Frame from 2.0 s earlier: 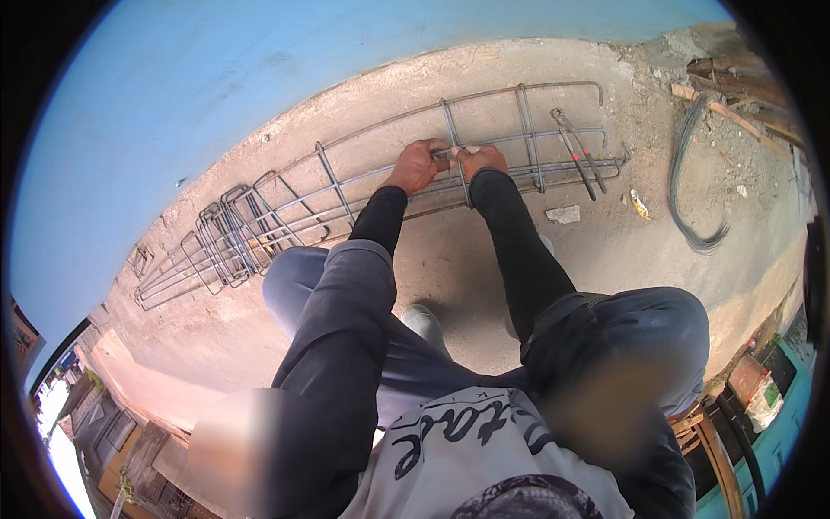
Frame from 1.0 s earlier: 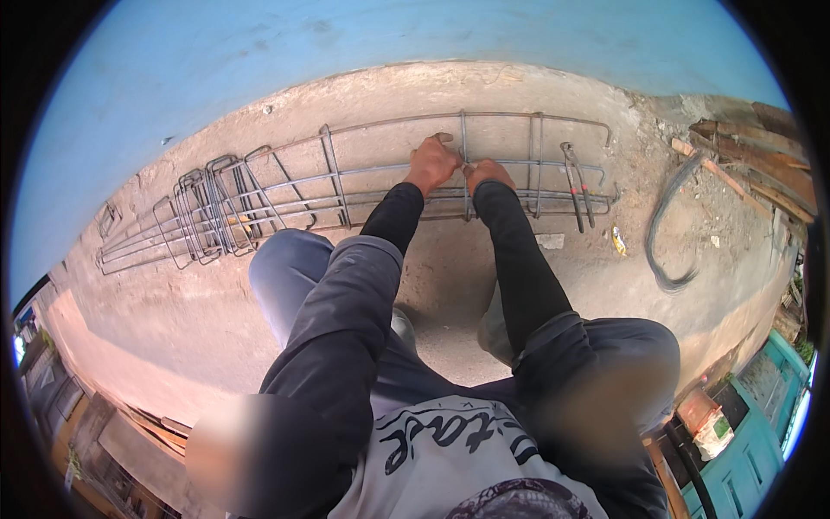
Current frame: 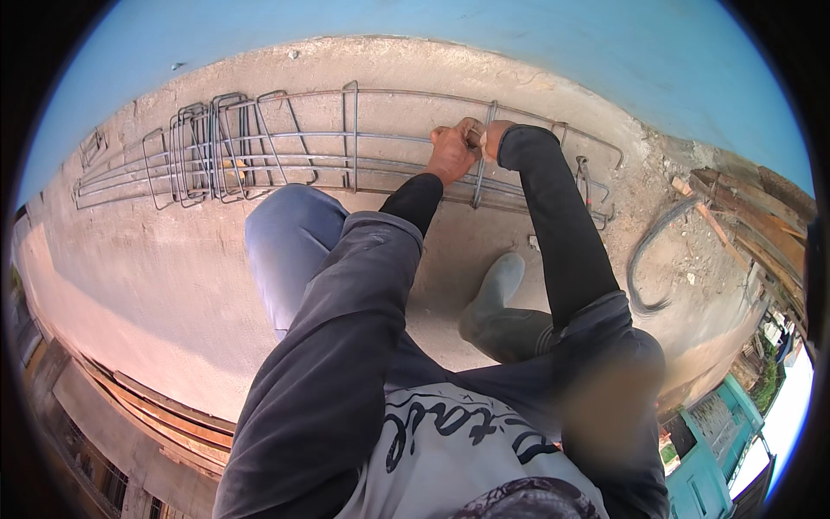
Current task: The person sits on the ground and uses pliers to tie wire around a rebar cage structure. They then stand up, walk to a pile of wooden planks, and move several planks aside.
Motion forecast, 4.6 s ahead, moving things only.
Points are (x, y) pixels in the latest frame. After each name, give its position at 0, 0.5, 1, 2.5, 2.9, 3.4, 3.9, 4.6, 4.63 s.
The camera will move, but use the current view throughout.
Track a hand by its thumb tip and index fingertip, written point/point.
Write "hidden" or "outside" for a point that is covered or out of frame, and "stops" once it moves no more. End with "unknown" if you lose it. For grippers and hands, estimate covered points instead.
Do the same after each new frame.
metal pliers with dark handles: (585, 179) (585, 179) (585, 179) (532, 154) (515, 142) (493, 149) (517, 189) (531, 174) (532, 171)
left hand: (480, 156)/(480, 139) (486, 155)/(483, 138) (478, 159)/(477, 141) (448, 198)/(469, 144) (453, 197)/(473, 144) (449, 196)/(470, 144) (453, 196)/(472, 144) (521, 177)/(531, 166) (521, 175)/(531, 164)
right hand: (494, 154)/(497, 152) (506, 166)/(507, 162) (577, 191)/(596, 183) (569, 168)/(542, 147) (543, 144)/(526, 135) (516, 160)/(523, 152) (517, 193)/(522, 205) (546, 188)/(557, 176) (545, 187)/(556, 178)

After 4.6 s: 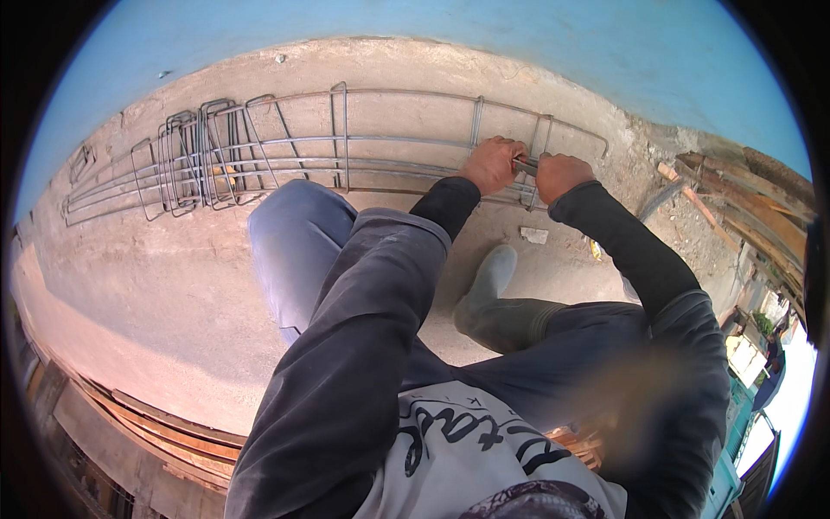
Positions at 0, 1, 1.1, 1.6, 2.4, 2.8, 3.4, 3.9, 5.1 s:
metal pliers with dark handles: (525, 163) (539, 190) (537, 182) (495, 182) (476, 181) (445, 192) hidden hidden hidden
left hand: (514, 168)/(524, 157) (527, 179)/(534, 168) (524, 179)/(532, 169) (501, 177)/(486, 164) (499, 182)/(478, 196) (484, 182)/(472, 188) unknown
right hand: (538, 179)/(549, 170) (533, 200)/(540, 209) (541, 192)/(547, 192) (499, 207)/(509, 222) (471, 191)/(464, 199) (494, 192)/(462, 189) (555, 407)/(520, 401) (533, 454)/(519, 447) (583, 393)/(561, 396)

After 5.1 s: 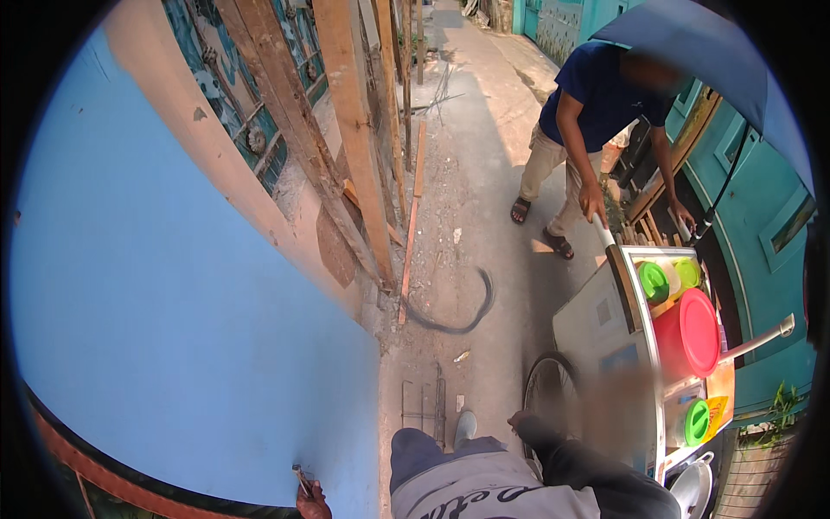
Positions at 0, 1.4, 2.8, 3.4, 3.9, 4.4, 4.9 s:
metal pliers with dark handles: (305, 483) (291, 482) (293, 463) (334, 408) (336, 399) (343, 405) (347, 418)
left hand: (321, 479)/(312, 477) (306, 478)/(301, 479) (315, 453)/(313, 460) (340, 421)/(334, 429) (343, 412)/(336, 418) (348, 418)/(343, 421) (351, 426)/(347, 428)
right hand: (511, 423)/(518, 426) (499, 417)/(503, 418) (511, 436)/(513, 438) (498, 467)/(499, 470) (476, 478)/(478, 480) (486, 472)/(489, 473) (491, 474)/(491, 473)

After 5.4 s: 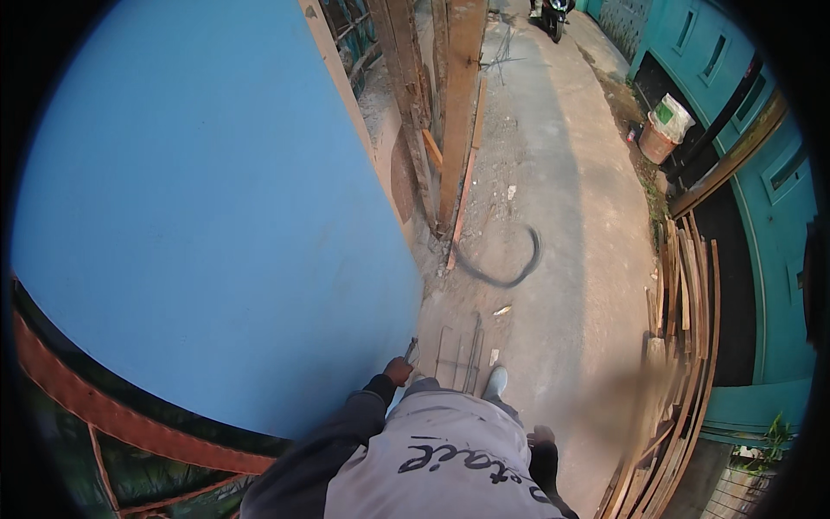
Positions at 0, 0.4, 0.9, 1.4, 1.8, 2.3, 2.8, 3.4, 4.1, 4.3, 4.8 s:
metal pliers with dark handles: (410, 350) (422, 356) (410, 349) (418, 343) (421, 346) (431, 342) (517, 336) (566, 345) (673, 435) (662, 457) (642, 475)
left hand: (413, 377)/(413, 371) (417, 375)/(412, 371) (412, 362)/(405, 363) (419, 358)/(412, 358) (421, 359)/(415, 359) (439, 352)/(434, 352) (523, 345)/(518, 344) (560, 357)/(554, 352) (668, 443)/(666, 439) (656, 464)/(654, 460) (640, 482)/(636, 480)
right hand: (537, 428)/(537, 428) (534, 439)/(533, 439) (516, 452)/(515, 454) (513, 459)/(512, 460) (506, 461)/(504, 462) (512, 459)/(512, 461) (561, 470)/(558, 470) (569, 501)/(563, 497) outside outside outside

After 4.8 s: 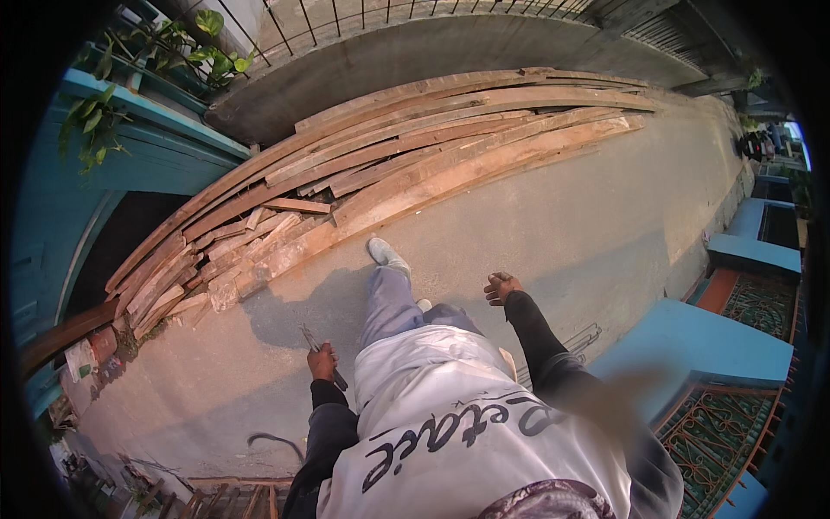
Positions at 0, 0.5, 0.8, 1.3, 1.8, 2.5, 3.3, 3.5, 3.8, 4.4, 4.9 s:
metal pliers with dark handles: (318, 352) (355, 265) (398, 260) (379, 253) (351, 256) (349, 266) (353, 282) (348, 267) (364, 272) (408, 285) (447, 317)
wide pale wooden plank: (421, 195) (421, 195) (421, 195) (421, 195) (399, 217) (413, 219) (457, 198) (462, 177) (495, 166) (517, 182) (498, 232)
left hand: (327, 341)/(328, 346) (357, 250)/(360, 257) (392, 247)/(396, 252) (372, 242)/(376, 246) (337, 243)/(344, 250) (340, 251)/(340, 258) (334, 263)/(336, 274) (328, 246)/(329, 257) (346, 250)/(344, 255) (387, 256)/(381, 263) (414, 290)/(396, 293)
right hand: (490, 276)/(488, 277) (449, 229)/(450, 236) (448, 210)/(453, 221) (457, 182)/(456, 190) (456, 179)/(455, 186) (462, 197)/(467, 198) (496, 179)/(497, 190) (503, 165)/(501, 175) (521, 162)/(515, 172) (551, 175)/(547, 198) (551, 154)/(563, 161)

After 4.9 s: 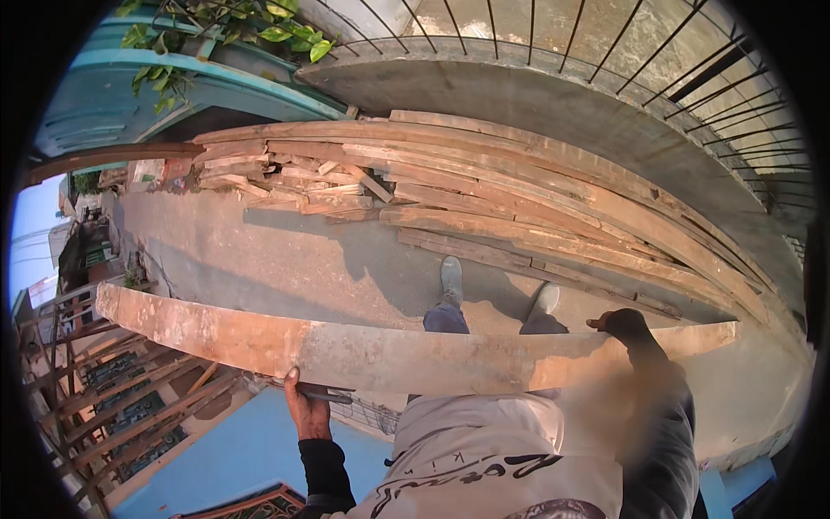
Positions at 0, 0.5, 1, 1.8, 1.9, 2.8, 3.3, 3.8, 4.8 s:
metal pliers with dark handles: (311, 391) (339, 372) (340, 359) (435, 288) (435, 285) (483, 188) (484, 179) (482, 188) (453, 222)
wide pale wooden plank: (434, 362) (445, 354) (526, 345) (516, 274) (512, 272) (499, 167) (510, 167) (521, 169) (521, 169)
long weathered wooden beam: (558, 243) (558, 243) (558, 243) (558, 243) (558, 243) (558, 243) (558, 243) (558, 243) (536, 214)
left hand: (298, 362)/(305, 347) (302, 347)/(314, 339) (309, 333)/(326, 319) (410, 259)/(418, 251) (414, 254)/(421, 248) (476, 161)/(475, 170) (477, 157)/(481, 174) (475, 180)/(478, 181) (448, 205)/(454, 209)
right hand: (596, 320)/(606, 333) (597, 332)/(600, 333) (605, 323)/(607, 323) (662, 252)/(668, 253) (663, 250)/(669, 251) (587, 394)/(583, 398) (573, 354)/(571, 357) (567, 321)/(565, 324) (588, 222)/(586, 229)

